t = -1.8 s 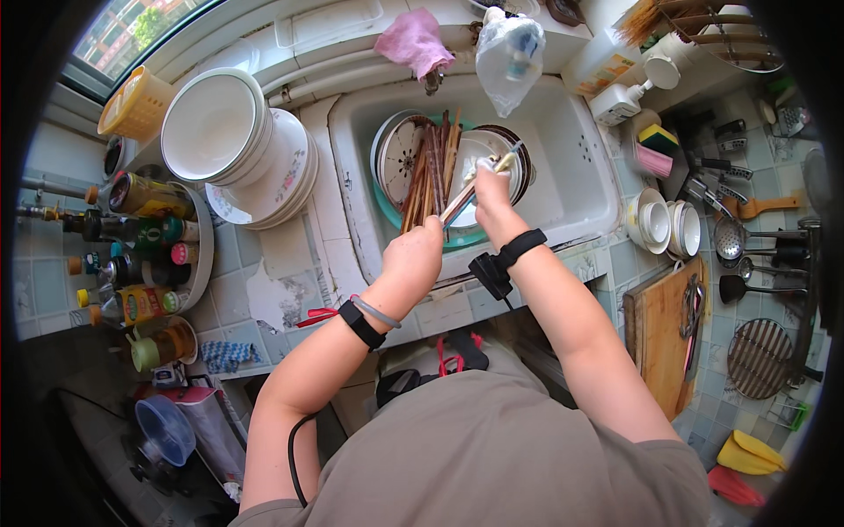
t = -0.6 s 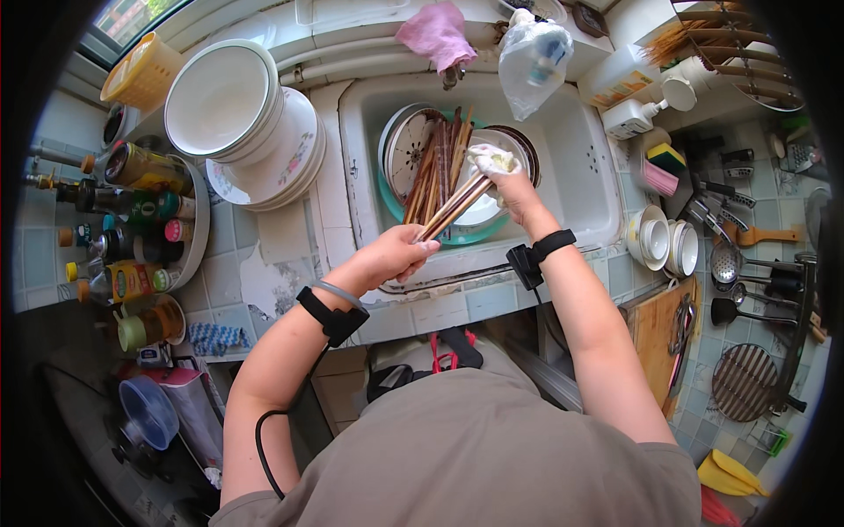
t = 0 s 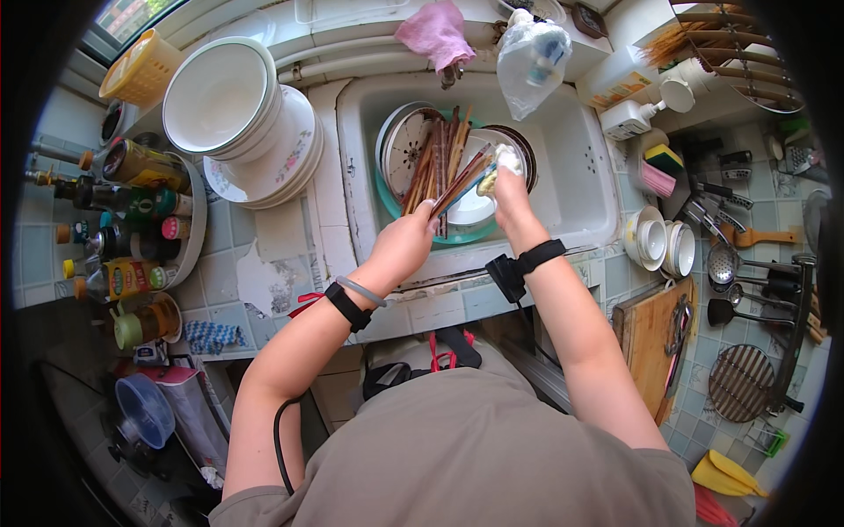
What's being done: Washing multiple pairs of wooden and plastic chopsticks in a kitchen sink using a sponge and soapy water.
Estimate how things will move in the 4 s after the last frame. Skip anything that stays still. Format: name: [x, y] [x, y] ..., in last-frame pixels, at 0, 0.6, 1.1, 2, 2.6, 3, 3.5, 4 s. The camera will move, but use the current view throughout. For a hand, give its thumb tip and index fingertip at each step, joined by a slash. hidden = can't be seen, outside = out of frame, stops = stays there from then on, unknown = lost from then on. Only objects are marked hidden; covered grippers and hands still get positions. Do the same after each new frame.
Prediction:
bunch of wooden and plastic chopsticks: [458, 188] [470, 204] [454, 167] [475, 194] [468, 184] [471, 205] [474, 207] [454, 176]
soapy pale yellow sponge cloth: [502, 166] [508, 171] [452, 182] [498, 165] [474, 181] [502, 165] [503, 185] [451, 188]
left hand: [437, 223]/[430, 213] [439, 239]/[435, 226] [438, 213]/[433, 198] [445, 229]/[439, 225] [436, 230]/[434, 225] [455, 239]/[456, 241] [439, 245]/[441, 223] [445, 229]/[438, 226]
right hand: [502, 157]/[493, 153] [505, 159]/[494, 162] [445, 174]/[443, 174] [488, 159]/[481, 164] [464, 175]/[467, 173] [511, 146]/[490, 155] [487, 177]/[485, 177] [452, 178]/[460, 174]

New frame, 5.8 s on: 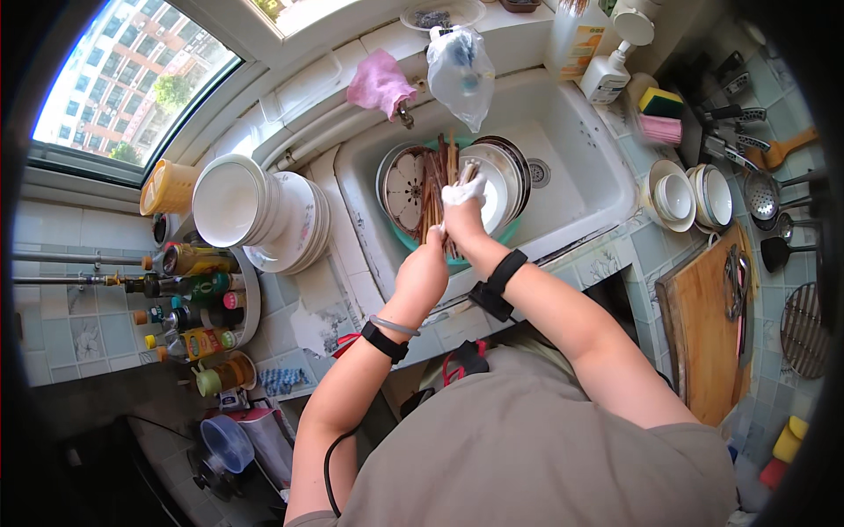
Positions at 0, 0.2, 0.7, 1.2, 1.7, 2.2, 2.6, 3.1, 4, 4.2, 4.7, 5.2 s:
bunch of wooden and plastic chopsticks: [454, 209] [449, 222] [478, 201] [460, 202] [471, 211] [458, 210] [465, 197] [459, 206] [459, 217] [450, 216] [454, 234] [451, 230]
soapy pale yellow sponge cloth: [463, 192] [480, 175] [540, 192] [523, 223] [490, 215] [483, 181] [486, 172] [477, 191] [488, 172] [479, 184] [474, 168] [476, 182]
left hand: [438, 253]/[435, 238] [419, 264]/[420, 245] [432, 219]/[433, 209] [488, 196]/[507, 205] [465, 245]/[460, 238] [455, 253]/[454, 245] [447, 245]/[442, 238] [440, 250]/[434, 246] [432, 266]/[431, 236] [438, 259]/[432, 224] [452, 260]/[454, 240] [437, 272]/[433, 260]
right hand: [451, 186]/[472, 175] [472, 170]/[469, 174] [517, 185]/[515, 184] [498, 230]/[506, 217] [467, 214]/[480, 196] [464, 167]/[465, 172] [464, 157]/[464, 163] [459, 187]/[461, 186] [482, 167]/[477, 164] [466, 178]/[459, 176] [473, 158]/[465, 165] [460, 179]/[467, 171]

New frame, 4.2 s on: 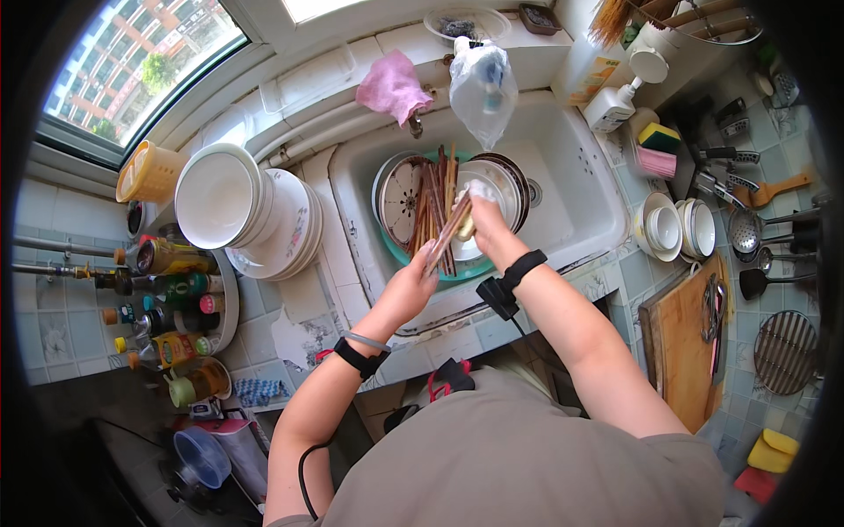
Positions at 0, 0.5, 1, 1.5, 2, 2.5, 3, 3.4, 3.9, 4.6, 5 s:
bunch of wooden and plastic chopsticks: [448, 232] [453, 251] [448, 246] [452, 234] [453, 227] [442, 232] [428, 227] stops
soapy pale yellow sponge cloth: [475, 200] [473, 185] [472, 198] [480, 200] [556, 235] [500, 227] [312, 76] stops
left hand: [435, 275]/[431, 239] [454, 278]/[453, 257] [433, 288]/[428, 276] [428, 274]/[425, 264] [442, 214]/[440, 216] [440, 213]/[453, 193] [390, 268]/[387, 249] [394, 264]/[394, 252] [467, 208]/[466, 194] [489, 152]/[497, 150] [499, 155]/[502, 148]
right hand: [465, 194]/[458, 192] [476, 175]/[468, 182] [460, 194]/[467, 187] [470, 197]/[463, 195] [558, 217]/[554, 210] [499, 219]/[496, 207] [304, 62]/[302, 57] [354, 116]/[347, 112] [513, 84]/[525, 72] [506, 87]/[508, 73] [528, 135]/[514, 135]

